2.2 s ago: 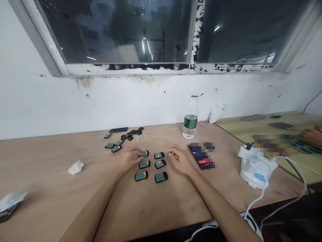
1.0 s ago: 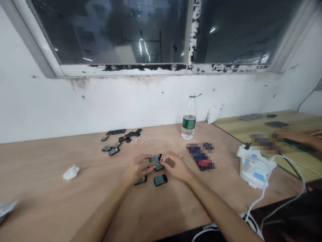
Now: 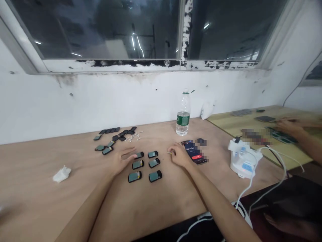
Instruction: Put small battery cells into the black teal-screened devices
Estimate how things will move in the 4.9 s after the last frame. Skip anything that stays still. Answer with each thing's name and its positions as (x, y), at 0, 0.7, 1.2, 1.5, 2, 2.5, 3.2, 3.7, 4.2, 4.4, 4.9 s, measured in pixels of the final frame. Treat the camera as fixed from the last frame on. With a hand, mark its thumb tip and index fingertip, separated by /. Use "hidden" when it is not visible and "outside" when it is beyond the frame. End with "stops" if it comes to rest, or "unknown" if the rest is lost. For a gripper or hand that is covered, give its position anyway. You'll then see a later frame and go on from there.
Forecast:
black teal-screened device: (138, 164) (138, 164) (138, 164) (138, 163) (138, 164) (144, 160) (148, 163) (142, 160) (137, 164) stops
black teal-screened device: (134, 176) (134, 176) (134, 176) (134, 176) (134, 176) (134, 176) (134, 176) (134, 176) (134, 176) (135, 175) (136, 166)
small yellow and silver battery cell: (141, 163) (141, 163) (141, 163) (141, 163) (141, 163) (148, 160) (154, 161) (165, 151) (175, 146) hidden hidden
small yellow and silver battery cell: (138, 175) (138, 175) (138, 175) (138, 175) (138, 175) (138, 175) (138, 175) (138, 175) (138, 175) (138, 174) (140, 165)
left hand: (137, 154)/(136, 150) (137, 163)/(138, 162) (137, 167)/(137, 166) (138, 167)/(137, 165) (138, 167)/(137, 165) (143, 164)/(143, 161) (147, 166)/(148, 164) (141, 163)/(141, 162) (138, 167)/(137, 164) (137, 170)/(135, 169) (137, 169)/(137, 168)
right hand: (173, 153)/(168, 154) (176, 149)/(172, 150) (177, 149)/(170, 152) (179, 148)/(172, 151) (179, 148)/(172, 149) (158, 160)/(156, 156) (154, 166)/(154, 160) (164, 153)/(163, 152) (177, 145)/(174, 144) (178, 144)/(174, 143) (170, 149)/(167, 149)

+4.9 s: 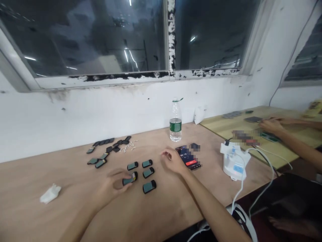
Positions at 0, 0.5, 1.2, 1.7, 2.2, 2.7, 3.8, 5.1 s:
black teal-screened device: (132, 165) (132, 165) (132, 165) (132, 165) (132, 165) (132, 165) (131, 166) (140, 173)
black teal-screened device: (130, 178) (144, 175) (143, 174) (142, 176) (133, 190) stops
small yellow and silver battery cell: (134, 176) (149, 173) (148, 172) (146, 174) (170, 151) hidden hidden hidden
left hand: (131, 181)/(131, 179) (146, 177)/(147, 176) (143, 178)/(145, 176) (141, 179)/(142, 178) (133, 192)/(131, 188) (124, 160)/(123, 161) (133, 168)/(131, 168) (141, 177)/(142, 176)
right hand: (164, 157)/(161, 157) (149, 177)/(150, 173) (148, 176)/(148, 172) (148, 173)/(149, 172) (168, 152)/(167, 153) (175, 145)/(174, 146) (167, 165)/(163, 162) (145, 172)/(146, 169)

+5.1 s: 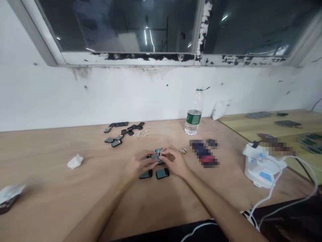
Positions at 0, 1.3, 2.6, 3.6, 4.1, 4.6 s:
black teal-screened device: (155, 159) (145, 151) stops
black teal-screened device: (145, 159) (145, 159) (153, 161) (143, 161) stops
left hand: (155, 162)/(156, 161) (145, 152)/(143, 155) (154, 164)/(155, 164) (145, 163)/(143, 162) (146, 182)/(143, 176) (149, 176)/(147, 174)
right hand: (160, 158)/(160, 156) (181, 156)/(175, 153) (160, 161)/(154, 157) (186, 155)/(177, 150) (180, 153)/(175, 149) (159, 166)/(158, 160)

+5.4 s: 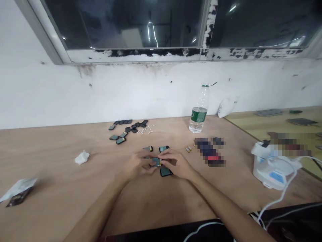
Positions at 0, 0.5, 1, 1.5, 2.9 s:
black teal-screened device: (156, 162) (156, 160) (149, 171) stops
small yellow and silver battery cell: (160, 162) (160, 160) (153, 171) stops
small yellow and silver battery cell: hidden hidden hidden (186, 150) (169, 150)
left hand: (157, 165)/(156, 167) (156, 164)/(154, 165) (148, 177)/(144, 174) (157, 159)/(160, 160) (162, 155)/(165, 155)
right hand: (161, 161)/(156, 159) (160, 165)/(156, 159) (191, 146)/(184, 145) (190, 153)/(182, 150) (171, 153)/(166, 149)

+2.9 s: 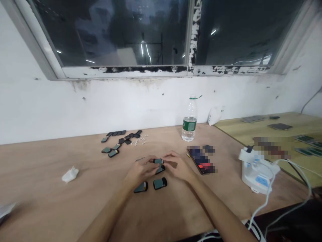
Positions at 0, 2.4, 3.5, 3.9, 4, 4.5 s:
black teal-screened device: (160, 183) (160, 183) (160, 185) (160, 177) (160, 175) (158, 171)
small yellow and silver battery cell: hidden hidden (183, 160) (169, 167) (164, 171) (162, 170)
right hand: (164, 165)/(159, 160) (163, 165)/(164, 172) (185, 161)/(182, 161) (168, 164)/(167, 165) (164, 166)/(164, 167) (162, 167)/(162, 167)

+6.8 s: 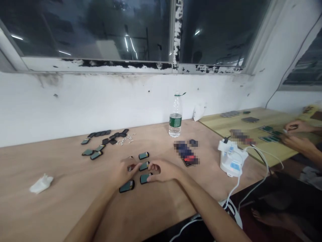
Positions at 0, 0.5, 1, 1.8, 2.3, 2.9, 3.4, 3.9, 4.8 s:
black teal-screened device: (127, 162) (127, 162) (127, 162) (127, 162) (127, 163) (122, 160) (133, 161) (134, 161) (128, 159)
left hand: (141, 163)/(137, 170) (141, 162)/(137, 168) (132, 160)/(133, 161) (119, 154)/(126, 155) (128, 163)/(127, 163) (126, 161)/(126, 159) (132, 166)/(134, 163) (133, 167)/(135, 163) (128, 161)/(128, 160)
right hand: (147, 181)/(149, 172) (149, 170)/(151, 173) (150, 190)/(148, 176) (152, 163)/(158, 172) (152, 164)/(156, 172) (148, 156)/(150, 161) (138, 167)/(136, 161) (140, 166)/(138, 161) (158, 154)/(157, 154)

